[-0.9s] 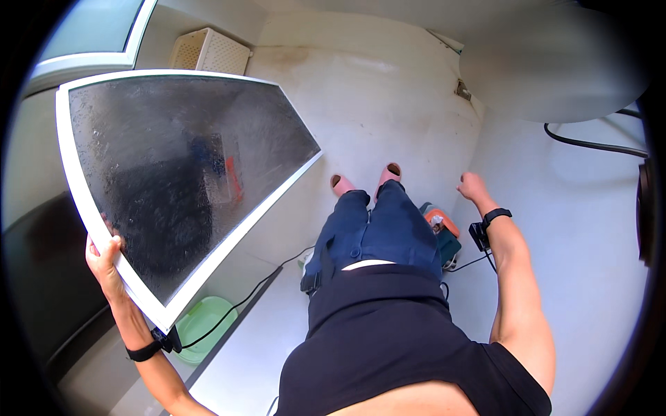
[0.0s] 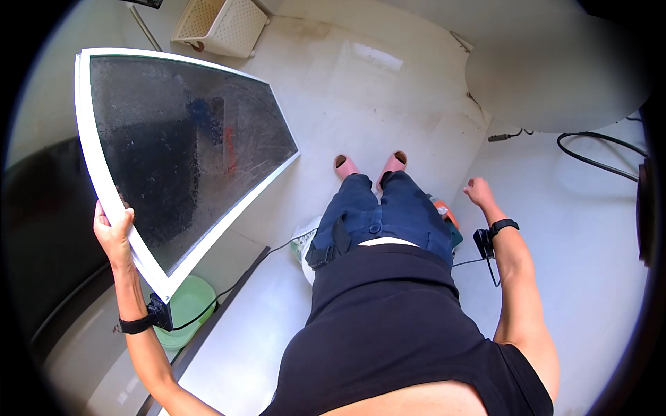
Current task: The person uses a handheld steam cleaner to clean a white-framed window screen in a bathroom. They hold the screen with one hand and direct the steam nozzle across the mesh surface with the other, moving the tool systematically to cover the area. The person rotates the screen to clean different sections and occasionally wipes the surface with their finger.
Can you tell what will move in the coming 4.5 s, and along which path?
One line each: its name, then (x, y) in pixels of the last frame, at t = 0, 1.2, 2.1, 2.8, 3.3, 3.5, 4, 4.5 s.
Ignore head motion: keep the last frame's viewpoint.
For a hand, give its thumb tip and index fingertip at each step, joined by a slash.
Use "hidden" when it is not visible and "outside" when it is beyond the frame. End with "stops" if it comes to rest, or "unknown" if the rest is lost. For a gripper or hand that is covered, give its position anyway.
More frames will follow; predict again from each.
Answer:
white-framed window screen: (179, 148) (190, 136) (162, 116) (170, 87) (172, 86) (173, 91) (179, 90) (180, 106)
left hand: (130, 208)/(119, 192) (130, 201)/(119, 184) (87, 206)/(76, 189) (80, 150)/(74, 132) (83, 154)/(75, 136) (84, 155)/(75, 137) (79, 166)/(71, 149) (78, 162)/(71, 143)
right hand: (466, 190)/(471, 185) (460, 188)/(466, 185) (471, 164)/(474, 162) (470, 156)/(472, 157) (470, 146)/(473, 145) (467, 141)/(471, 141) (476, 142)/(479, 143) (468, 142)/(470, 143)

